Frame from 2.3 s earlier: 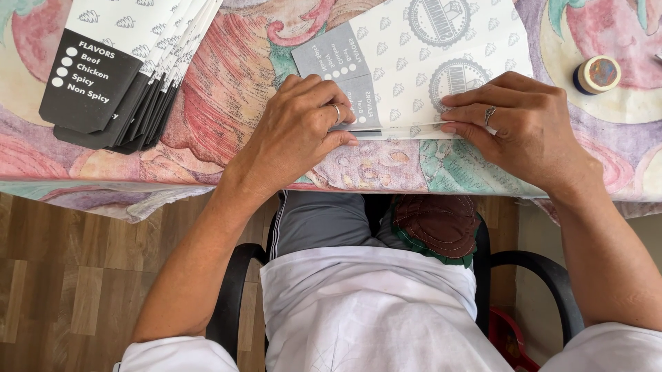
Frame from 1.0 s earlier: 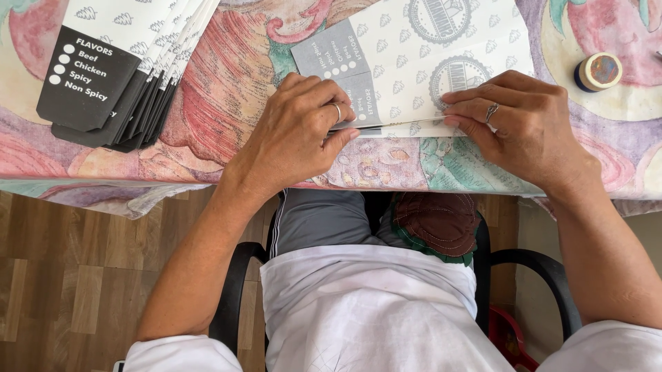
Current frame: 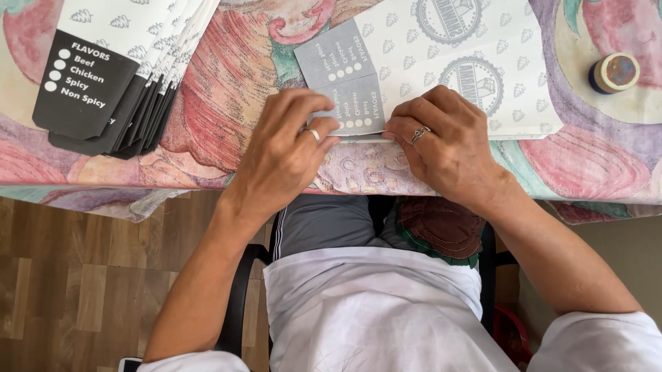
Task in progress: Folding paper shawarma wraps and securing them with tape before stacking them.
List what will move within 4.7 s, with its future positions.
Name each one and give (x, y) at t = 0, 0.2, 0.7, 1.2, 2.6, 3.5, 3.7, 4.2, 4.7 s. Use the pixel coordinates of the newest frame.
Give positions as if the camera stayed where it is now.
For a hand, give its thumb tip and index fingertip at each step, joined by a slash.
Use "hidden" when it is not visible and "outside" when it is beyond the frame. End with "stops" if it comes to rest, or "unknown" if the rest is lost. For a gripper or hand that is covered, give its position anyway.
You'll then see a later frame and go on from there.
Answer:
printed paper shawarma wrapper: (426, 70) (426, 70) (424, 69) (428, 55) (434, 56) (439, 64) (432, 65) (440, 62) (434, 66)
left hand: (337, 138)/(333, 120) (334, 135)/(321, 135) (333, 128)/(326, 130) (330, 114)/(320, 124) (407, 183)/(400, 119) (418, 214)/(456, 122) (418, 214)/(460, 121) (417, 210)/(463, 121) (413, 208)/(460, 118)
right hand: (389, 120)/(389, 129) (385, 122)/(388, 131) (398, 127)/(397, 129) (396, 114)/(409, 117) (444, 118)/(448, 112) (484, 121)/(494, 120) (478, 125)/(485, 124) (517, 119)/(525, 114) (551, 122)/(555, 108)

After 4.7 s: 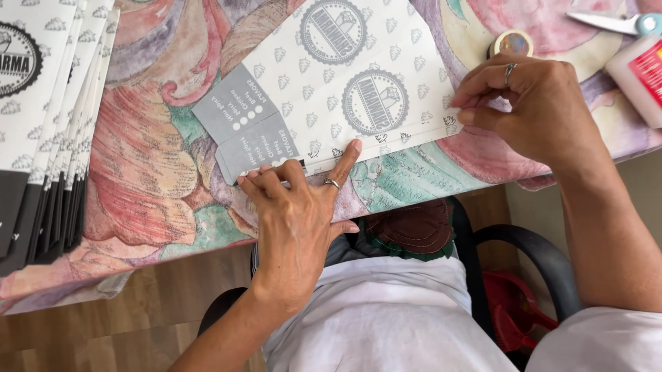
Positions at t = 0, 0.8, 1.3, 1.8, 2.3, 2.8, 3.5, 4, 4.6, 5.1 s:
small round dark jar with cream rim: (511, 46) (480, 111) (512, 102) (453, 109) (432, 122) (363, 148) (302, 166) hidden hidden hidden
printed paper shawarma wrapper: (331, 93) (325, 97) (327, 92) (324, 93) (317, 98) (317, 99) (311, 106) (313, 104) (311, 113) (315, 108)
left hand: (357, 230)/(364, 141) (349, 228)/(361, 141) (347, 227)/(358, 141) (349, 230)/(361, 139) (297, 186)/(359, 140) (343, 225)/(352, 141) (349, 230)/(276, 152) (330, 180)/(326, 162) (304, 179)/(305, 163) (230, 185)/(232, 184)
right hand: (460, 118)/(457, 105) (461, 128)/(471, 114) (499, 125)/(506, 94) (448, 137)/(447, 110) (427, 147)/(428, 126) (363, 168)/(353, 142) (304, 193)/(299, 126) (344, 170)/(341, 161) (347, 167)/(341, 160) (350, 167)/(337, 160)

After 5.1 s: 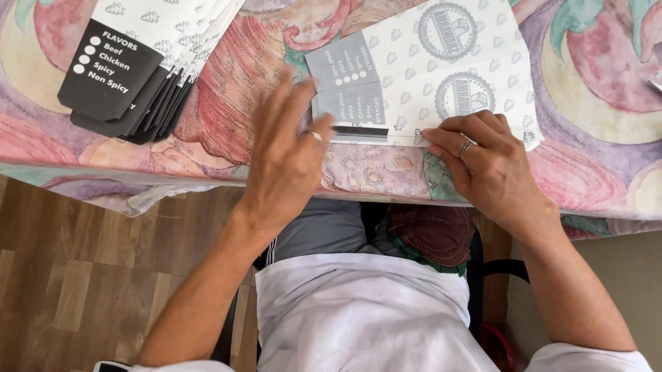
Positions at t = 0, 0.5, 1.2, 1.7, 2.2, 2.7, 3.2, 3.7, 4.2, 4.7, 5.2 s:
printed paper shawarma wrapper: (426, 83) (426, 80) (422, 60) (422, 62) (409, 67) (422, 78) (427, 81) (429, 82) stops
left hand: (324, 127)/(327, 126) (346, 105)/(332, 128) (384, 148)/(368, 125) (403, 145)/(373, 102) (404, 143)/(371, 102) (377, 123)/(365, 111) (345, 87)/(333, 120) (342, 88)/(342, 101) (344, 80)/(340, 106) (368, 95)/(366, 109) (378, 113)/(405, 98)
right hand: (435, 144)/(427, 134) (422, 136)/(427, 131) (416, 116)/(431, 129) outside (419, 1)/(422, 11) (413, 108)/(400, 105) (424, 110)/(421, 112) (502, 134)/(502, 130) (500, 128)/(504, 130) (496, 132)/(507, 135) (507, 131)/(507, 132)

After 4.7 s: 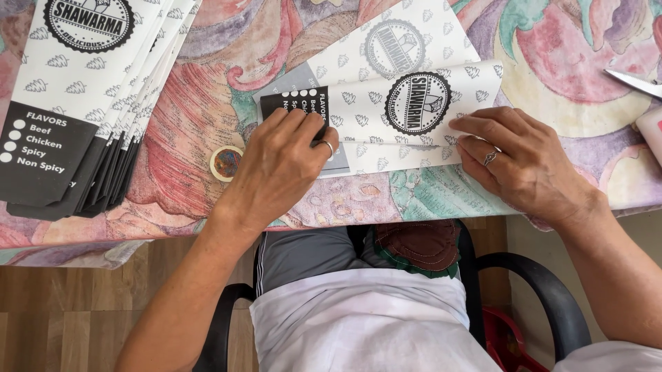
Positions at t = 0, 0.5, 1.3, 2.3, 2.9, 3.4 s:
small round dark jar with cream rim: (228, 163) (228, 163) (228, 163) (398, 76) (283, 112) (280, 111)
printed paper shawarma wrapper: (381, 109) (381, 111) (390, 104) (366, 112) stops
left hand: (320, 129)/(320, 143) (335, 143)/(359, 125) (416, 214)/(369, 145) (416, 216)/(376, 132) (414, 215)/(380, 142) (417, 214)/(382, 133)
right hand: (455, 149)/(467, 151) (466, 146)/(466, 148) (246, 190)/(239, 156) (407, 87)/(383, 75) (305, 105)/(264, 117) (295, 112)/(259, 114)

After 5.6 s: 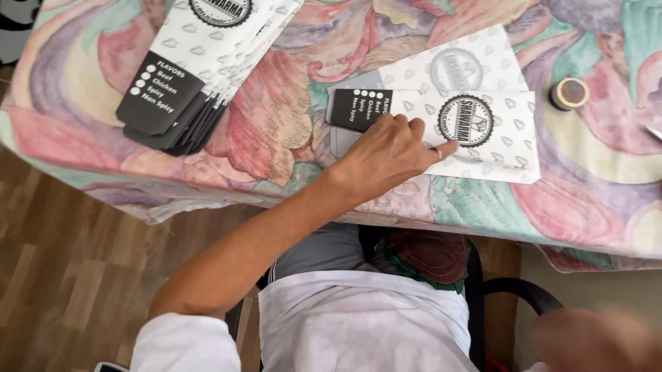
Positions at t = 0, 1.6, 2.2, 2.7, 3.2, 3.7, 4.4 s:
printed paper shawarma wrapper: (434, 120) (200, 36) (201, 44) (187, 48) stops
printed paper shawarma wrapper: (430, 85) (430, 85) (430, 85) (430, 85) (435, 106) stops
left hand: (405, 137)/(452, 137) (252, 77)/outside (241, 64)/(184, 10) (310, 85)/(283, 47) (389, 172)/(385, 158) (392, 168)/(390, 157) (393, 169)/(393, 156)

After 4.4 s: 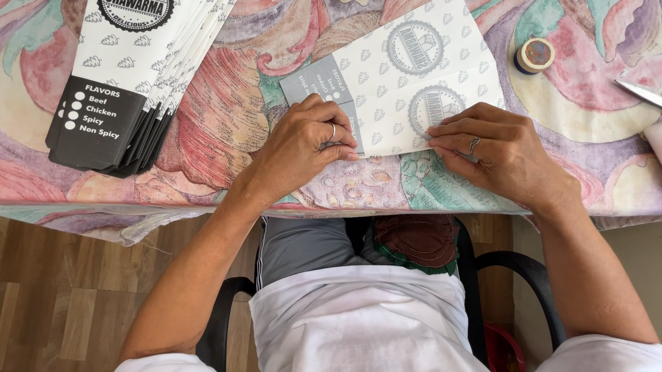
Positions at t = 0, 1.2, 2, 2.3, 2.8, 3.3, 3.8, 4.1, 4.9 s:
left hand: (359, 159)/(357, 146) (333, 134)/(345, 147) (334, 139)/(326, 151) (335, 148)/(327, 148) (315, 156)/(307, 153) (312, 141)/(306, 147) (313, 139)/(302, 143) (307, 137)/(323, 135) (374, 199)/(368, 145)
right hand: (435, 149)/(431, 144) (413, 144)/(423, 134) (375, 143)/(376, 144) (364, 149)/(367, 152) (369, 146)/(366, 151) (364, 138)/(369, 142) (361, 137)/(366, 141) (364, 141)/(366, 141) (400, 141)/(402, 135)

